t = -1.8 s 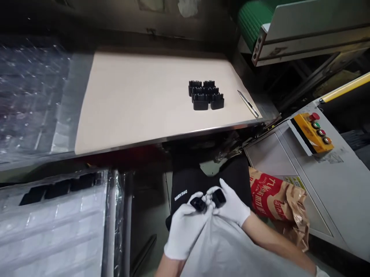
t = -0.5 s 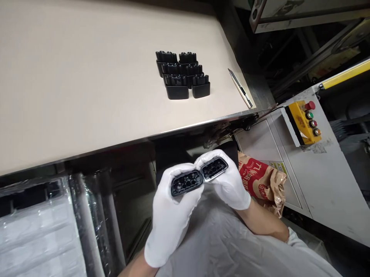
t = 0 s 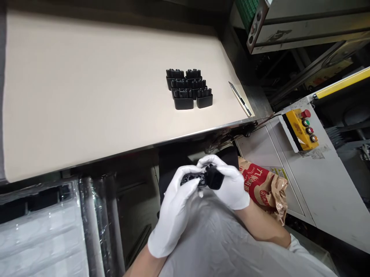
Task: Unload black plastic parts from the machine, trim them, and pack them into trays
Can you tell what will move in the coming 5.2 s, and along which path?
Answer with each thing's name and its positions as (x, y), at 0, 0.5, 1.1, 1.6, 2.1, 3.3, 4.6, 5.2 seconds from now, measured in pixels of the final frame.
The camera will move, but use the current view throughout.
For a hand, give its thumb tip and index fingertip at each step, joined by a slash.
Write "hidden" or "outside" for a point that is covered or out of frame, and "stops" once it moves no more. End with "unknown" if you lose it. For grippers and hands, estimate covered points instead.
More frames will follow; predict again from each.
black plastic part: (192, 179) (187, 169) (199, 177) (199, 187) (193, 179) (188, 173) (38, 61) hidden
black plastic part: (213, 178) (210, 164) (214, 172) (216, 183) (214, 182) (204, 170) (125, 80) (132, 83)
left hand: (198, 177)/(201, 174) (196, 172)/(184, 151) (204, 176)/(199, 155) (204, 180)/(203, 161) (199, 180)/(187, 157) (199, 179)/(196, 153) (63, 75)/(33, 38) unknown
right hand: (216, 174)/(203, 163) (201, 172)/(203, 144) (207, 179)/(209, 144) (206, 186)/(211, 160) (207, 182)/(207, 159) (201, 179)/(201, 149) (98, 89)/(88, 59) (56, 94)/(94, 56)

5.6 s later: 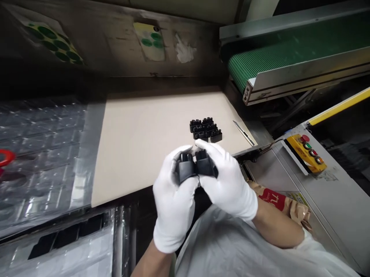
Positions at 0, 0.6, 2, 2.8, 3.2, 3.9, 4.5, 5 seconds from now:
black plastic part: (186, 168) (189, 182) (189, 213) (208, 187) (208, 194) (205, 212) (216, 224) (221, 232)
black plastic part: (204, 163) (221, 176) (224, 109) (206, 116) stops
left hand: (193, 175)/(190, 148) (198, 184)/(178, 156) (204, 214)/(201, 202) (226, 191)/(216, 180) (222, 197)/(213, 186) (213, 208)/(210, 203) (219, 222)/(219, 220) (222, 235)/(220, 233)
right hand: (204, 173)/(193, 143) (215, 182)/(215, 155) (221, 109)/(220, 103) (237, 129)/(241, 128) (242, 129)/(243, 128) unknown

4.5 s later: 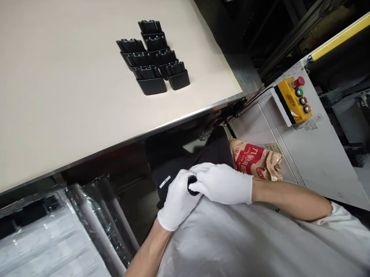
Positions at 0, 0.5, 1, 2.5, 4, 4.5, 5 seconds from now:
black plastic part: (193, 185) (200, 190) (173, 169) (184, 183) (163, 173) (152, 190) (131, 187)
metal utility knife: hidden hidden (234, 161) hidden hidden (214, 187) (217, 173)
left hand: (196, 182)/(195, 181) (200, 192)/(198, 191) (192, 169)/(182, 164) (188, 180)/(190, 178) (181, 174)/(173, 170) (186, 189)/(165, 181) (143, 188)/(136, 180)
right hand: (196, 188)/(196, 191) (198, 187)/(194, 188) (225, 146)/(229, 166) (193, 189)/(191, 191) (202, 170)/(210, 184) (207, 170)/(201, 185) (207, 162)/(207, 173)

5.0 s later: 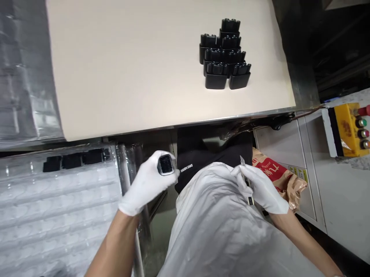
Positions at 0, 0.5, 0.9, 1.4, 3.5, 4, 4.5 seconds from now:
black plastic part: (166, 165) (172, 175) (149, 139) (194, 15) (206, 39) stops
metal utility knife: (247, 181) (284, 75) (289, 77) (292, 82) (289, 84) stops
left hand: (175, 169)/(170, 160) (190, 169)/(186, 136) (171, 136)/(155, 126) outside outside unknown
right hand: (239, 166)/(235, 177) (279, 79)/(280, 78) (290, 78)/(290, 77) (293, 84)/(291, 81) outside (299, 196)/(290, 193) outside

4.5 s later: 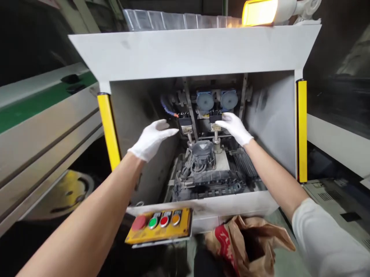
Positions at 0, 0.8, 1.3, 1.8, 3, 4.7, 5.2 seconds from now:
black plastic part: (185, 120) (182, 116) (179, 110) outside hidden hidden hidden
black plastic part: (216, 116) (213, 114) (214, 113) (175, 212) hidden hidden hidden
black plastic part: hidden hidden hidden hidden hidden (98, 221) (183, 115)
left hand: (181, 133)/(172, 126) (195, 121)/(193, 120) (191, 112)/(187, 112) outside unknown
right hand: (214, 123)/(218, 119) (203, 122)/(206, 119) (203, 121)/(206, 118) (155, 230)/(163, 228) unknown

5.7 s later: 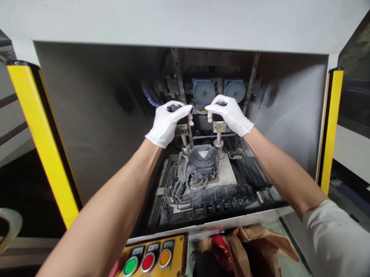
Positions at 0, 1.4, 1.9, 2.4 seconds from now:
black plastic part: (179, 115) (181, 120) (161, 134) hidden
black plastic part: (219, 112) (218, 118) (209, 133) hidden
left hand: (193, 109)/(186, 112) (184, 101)/(188, 111) outside unknown
right hand: (204, 107)/(212, 111) (209, 100)/(208, 112) (154, 271)/(143, 256) outside

